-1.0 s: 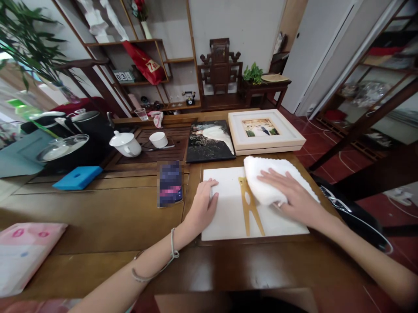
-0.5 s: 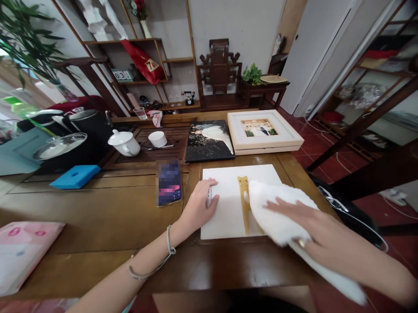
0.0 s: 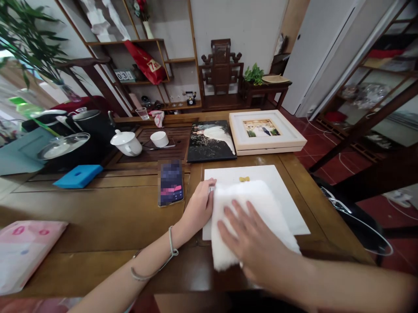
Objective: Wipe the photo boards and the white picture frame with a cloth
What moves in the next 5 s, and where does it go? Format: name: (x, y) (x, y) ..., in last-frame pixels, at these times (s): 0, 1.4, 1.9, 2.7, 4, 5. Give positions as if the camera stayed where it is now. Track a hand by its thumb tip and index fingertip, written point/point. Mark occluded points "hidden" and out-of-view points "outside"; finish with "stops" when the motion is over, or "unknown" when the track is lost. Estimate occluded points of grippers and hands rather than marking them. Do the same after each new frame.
white cloth: (247, 219) (244, 172) (272, 223) (264, 192) (237, 206) (290, 215)
left hand: (211, 191)/(217, 184) (220, 203)/(226, 188) (220, 203)/(226, 190) (221, 204)/(225, 190) (206, 189)/(210, 180) (215, 194)/(219, 185)
right hand: (239, 250)/(219, 219) (245, 182)/(228, 179) (283, 247)/(251, 222) (274, 216)/(249, 189) (238, 235)/(217, 209) (293, 230)/(265, 204)

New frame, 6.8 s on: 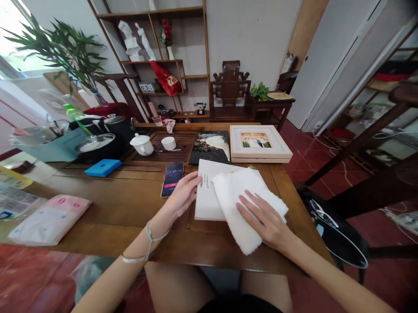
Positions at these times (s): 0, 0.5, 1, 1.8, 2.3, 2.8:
white cloth: (247, 204) (310, 190) (302, 189) (278, 203) stops
white photo board with couple close-up: (232, 191) (250, 170) (226, 190) (214, 202) (200, 194) hidden
left hand: (204, 177)/(206, 171) (227, 178)/(223, 171) (203, 182)/(202, 182) (195, 191)/(196, 191) (163, 183)/(184, 186) unknown
right hand: (251, 218)/(237, 206) (272, 193)/(277, 180) (298, 203)/(296, 182) (233, 185)/(229, 181) (217, 179)/(214, 176) (210, 166)/(208, 152)

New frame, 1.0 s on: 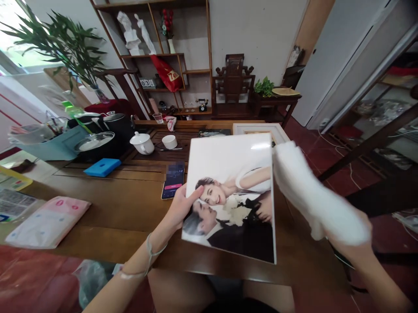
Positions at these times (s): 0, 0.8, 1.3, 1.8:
white cloth: (313, 198) (288, 216) stops
white photo board with couple close-up: (230, 196) (217, 209) (202, 200) hidden
left hand: (205, 187)/(204, 186) (197, 196)/(198, 196) (162, 188)/(185, 190) unknown
right hand: (308, 212)/(306, 189) (237, 192)/(232, 186) (220, 184)/(217, 180) (212, 168)/(210, 152)

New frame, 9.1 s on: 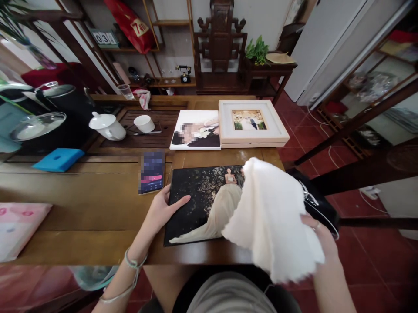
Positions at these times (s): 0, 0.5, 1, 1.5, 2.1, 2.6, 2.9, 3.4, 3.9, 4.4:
white cloth: (274, 217) (261, 209) (258, 209) (259, 211) (257, 213) (267, 205) (323, 193) (258, 193) (257, 186) (255, 181)
left hand: (191, 195)/(185, 187) (188, 196)/(177, 187) (239, 215)/(237, 222) (231, 210)/(225, 214) (228, 195)/(237, 184) (235, 218)/(241, 214) (208, 206)/(210, 193) (186, 202)/(174, 185) (191, 205)/(191, 190) (193, 205)/(193, 183)
right hand: (295, 215)/(289, 211) (285, 211)/(278, 200) (282, 201)/(270, 198) (279, 200)/(275, 193) (270, 220)/(270, 205) (279, 211)/(278, 196) (325, 213)/(316, 196) (273, 220)/(255, 203) (267, 207)/(249, 180) (264, 202)/(249, 178)

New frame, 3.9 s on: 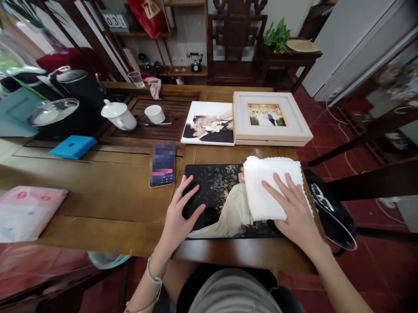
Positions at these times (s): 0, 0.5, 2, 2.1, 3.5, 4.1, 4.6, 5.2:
white cloth: (274, 188) (273, 183) (270, 186) (247, 199) (272, 186) (260, 188) (279, 185) (285, 206)
left hand: (201, 202)/(202, 186) (203, 203)/(204, 180) (201, 196)/(206, 179) (201, 195)/(206, 179) (207, 198)/(208, 177) stops
right hand: (281, 210)/(264, 181) (278, 204)/(264, 178) (266, 207)/(253, 181) (251, 224)/(233, 196) (269, 210)/(254, 182) (253, 210)/(240, 182) (273, 204)/(260, 176) (287, 237)/(266, 203)

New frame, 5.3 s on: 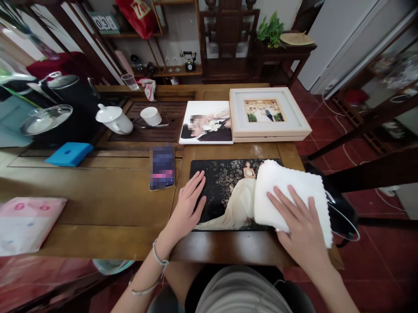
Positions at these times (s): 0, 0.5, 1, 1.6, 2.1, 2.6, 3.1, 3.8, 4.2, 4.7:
white cloth: (291, 200) (253, 195) (237, 221) (218, 161) (254, 166) (252, 175) (246, 216) (253, 220) (271, 164) (289, 228)
right hand: (284, 222)/(271, 191) (248, 221)/(231, 191) (240, 256)/(210, 223) (217, 179)/(207, 168) (256, 190)/(237, 170) (257, 199)/(235, 177) (269, 249)/(231, 230) (271, 255)/(233, 227) (276, 186)/(254, 164) (297, 266)/(269, 231)

